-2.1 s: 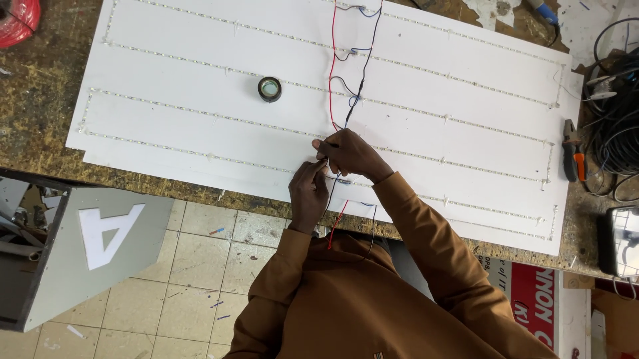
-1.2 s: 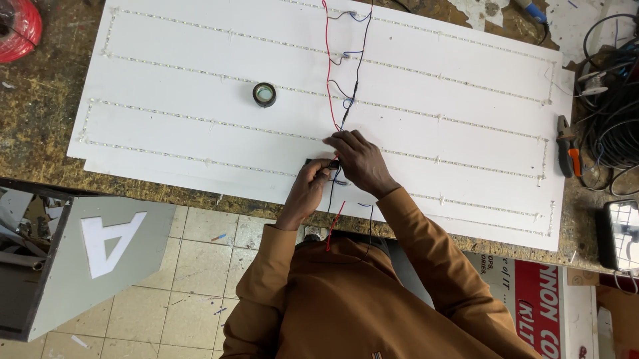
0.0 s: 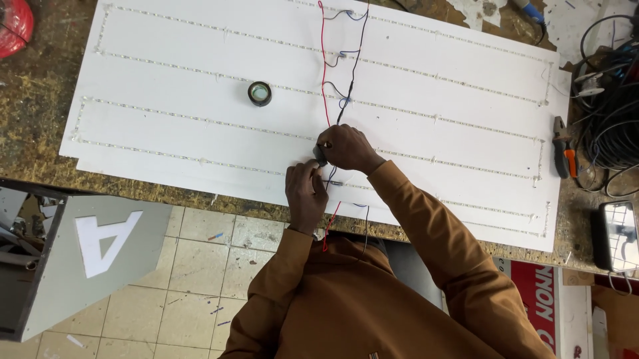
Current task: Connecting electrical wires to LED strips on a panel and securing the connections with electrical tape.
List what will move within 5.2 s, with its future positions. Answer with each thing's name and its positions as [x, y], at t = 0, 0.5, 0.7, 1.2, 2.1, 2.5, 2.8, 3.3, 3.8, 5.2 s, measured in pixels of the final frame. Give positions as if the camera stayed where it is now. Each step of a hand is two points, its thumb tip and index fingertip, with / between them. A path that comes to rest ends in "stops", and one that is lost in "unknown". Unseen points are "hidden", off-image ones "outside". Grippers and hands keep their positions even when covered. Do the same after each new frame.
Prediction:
strip of black tape: [321, 155] [314, 144] [319, 155] [329, 166] [318, 138] [329, 152] [331, 156] [326, 152] [324, 147] [312, 141]
left hand: [314, 171]/[322, 161] [317, 165]/[325, 159] [319, 163]/[326, 157] [318, 162]/[326, 156] [321, 167]/[329, 154] [323, 155]/[333, 153] [321, 154]/[333, 151] [320, 167]/[330, 164] [328, 166]/[334, 156] [313, 152]/[309, 146]
right hand: [322, 148]/[316, 148] [322, 154]/[318, 137] [340, 158]/[325, 139] [334, 164]/[323, 159] [323, 140]/[317, 123] [334, 147]/[326, 138] [335, 157]/[330, 153] [331, 145]/[331, 148] [332, 140]/[326, 131] [323, 154]/[325, 153]

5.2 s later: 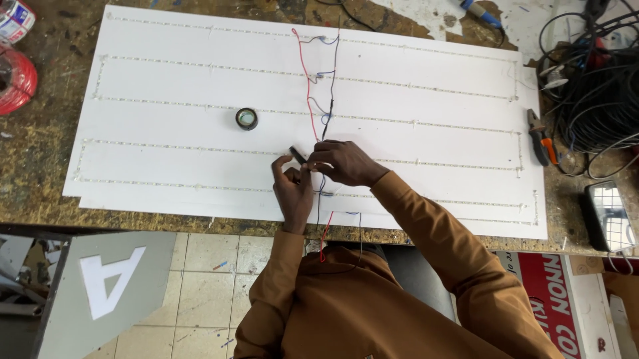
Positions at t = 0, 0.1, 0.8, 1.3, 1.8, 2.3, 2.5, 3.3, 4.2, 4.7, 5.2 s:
strip of black tape: [299, 157] [302, 160] [306, 167] [311, 171] [315, 167] [309, 163] [318, 163] hidden hidden hidden hidden
long red wire: [315, 134] [315, 131] [309, 120] [314, 122] [319, 126] [320, 124] [320, 120] [316, 103] [322, 138] hidden hidden
left hand: [301, 166]/[297, 161] [304, 169]/[296, 162] [304, 176]/[300, 169] [311, 176]/[312, 166] [305, 167]/[306, 168] [307, 165]/[297, 151] [316, 170]/[310, 152] [307, 169]/[309, 165] unknown
right hand: [311, 167]/[312, 166] [311, 167]/[311, 166] [319, 166]/[307, 168] [314, 166]/[314, 169] [320, 166]/[316, 167] [316, 165]/[318, 163] [320, 160]/[323, 159] [322, 158]/[338, 139] [321, 170]/[320, 171] unknown

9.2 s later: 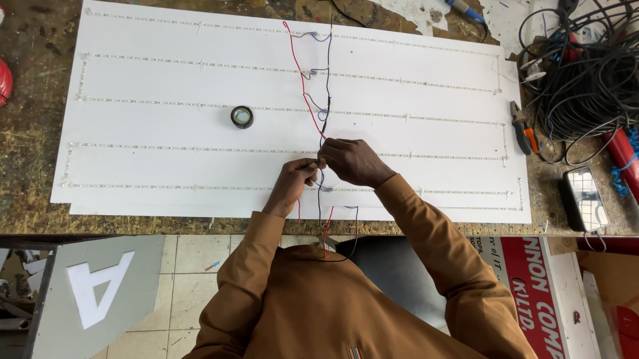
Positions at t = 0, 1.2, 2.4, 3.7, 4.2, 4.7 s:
roll of black electrical tape: [242, 117] [242, 117] [241, 120] [317, 179] [293, 174] [218, 141]
strip of black tape: hidden hidden hidden hidden [306, 158] [271, 143]
long red wire: [318, 128] [313, 127] [304, 131] stops
left hand: [316, 164]/[324, 166] [312, 165]/[314, 161] [243, 133]/[244, 129] [318, 186]/[321, 185] [293, 189]/[289, 183] [227, 132]/[229, 124]
right hand: [324, 158]/[324, 161] [323, 154]/[314, 154] [283, 144]/[280, 138] [325, 182]/[325, 174] [318, 150]/[316, 155] [306, 142]/[304, 146]

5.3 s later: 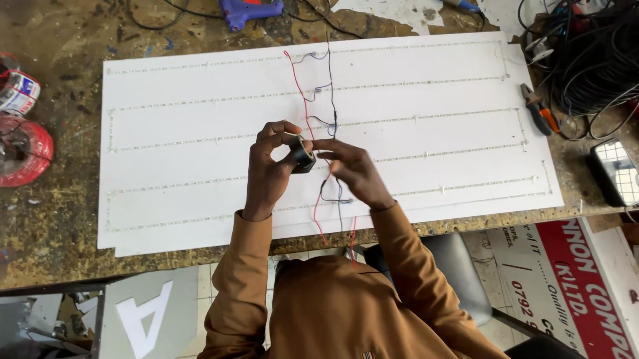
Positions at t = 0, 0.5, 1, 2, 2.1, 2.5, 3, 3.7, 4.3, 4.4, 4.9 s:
roll of black electrical tape: [303, 154] [283, 151] [273, 159] [261, 152] stops
strip of black tape: [318, 155] [295, 163] [284, 165] [319, 165] [320, 165] [330, 172] [343, 160] [343, 141] [347, 154] stops
long red wire: [312, 135] [312, 135] [312, 135] [312, 135] [312, 135] [312, 135] [312, 135] [323, 135] [332, 136] stops
left hand: [311, 142]/[305, 147] [285, 144]/[284, 152] [280, 150]/[284, 149] [318, 165]/[319, 161] [320, 166]/[321, 166] [324, 162]/[325, 169] [310, 157]/[313, 157] [332, 156]/[326, 140] [334, 153]/[330, 136] stops
right hand: [329, 164]/[311, 142] [293, 159]/[287, 162] [287, 163]/[284, 168] [315, 171]/[319, 171] [316, 171]/[320, 172] [331, 179]/[329, 176] [343, 160]/[338, 167] [343, 139]/[343, 145] [339, 147]/[333, 148] stops

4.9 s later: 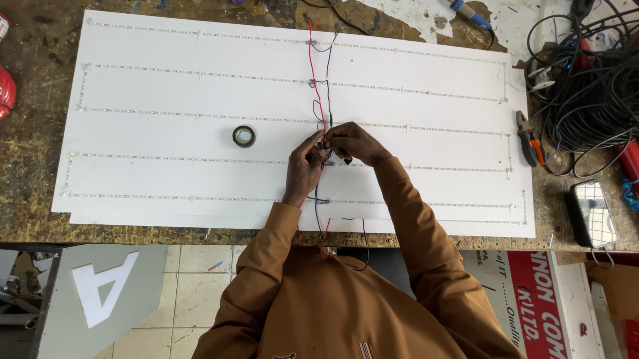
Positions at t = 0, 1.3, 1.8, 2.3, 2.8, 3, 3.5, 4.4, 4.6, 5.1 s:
strip of black tape: [332, 150] [325, 145] [317, 141] [300, 126] [309, 127] [310, 130] [326, 141] [328, 141] [327, 139] [319, 142]
long red wire: [324, 130] [325, 121] [321, 117] [321, 132] [323, 125] [321, 125] [325, 130] [324, 130] [324, 130] [315, 117]
left hand: [321, 150]/[322, 130] [314, 150]/[321, 152] [318, 149]/[317, 149] [319, 148]/[320, 146] [320, 146]/[326, 140] [318, 147]/[327, 141] [321, 145]/[329, 144] [318, 144]/[327, 146] [318, 144]/[325, 148] [319, 147]/[321, 148]
right hand: [329, 145]/[323, 147] [317, 134]/[319, 144] [311, 135]/[314, 141] [310, 116]/[314, 133] [329, 137]/[322, 126] [328, 139]/[321, 132] [329, 143]/[334, 142] [333, 140]/[340, 144] [327, 136]/[334, 141] [307, 135]/[314, 136]

